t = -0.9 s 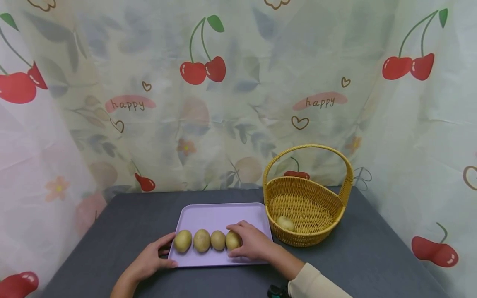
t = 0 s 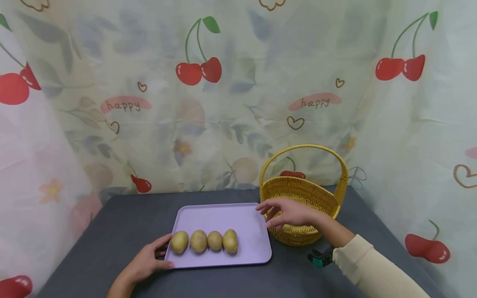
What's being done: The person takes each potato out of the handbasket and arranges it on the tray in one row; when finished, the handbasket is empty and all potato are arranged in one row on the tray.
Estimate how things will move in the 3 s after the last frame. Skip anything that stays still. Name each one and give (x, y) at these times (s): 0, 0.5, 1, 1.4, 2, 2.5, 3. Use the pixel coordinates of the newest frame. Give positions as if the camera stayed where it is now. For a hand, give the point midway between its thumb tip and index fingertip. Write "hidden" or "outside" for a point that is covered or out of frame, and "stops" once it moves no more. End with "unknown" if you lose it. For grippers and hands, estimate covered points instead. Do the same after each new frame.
pale yellow potato: (282, 224) (282, 224) (281, 222) (282, 217) (274, 212) (255, 222) (247, 236)
right hand: (260, 216) (271, 211) (273, 222) (277, 218) (269, 211) (249, 219) (243, 231)

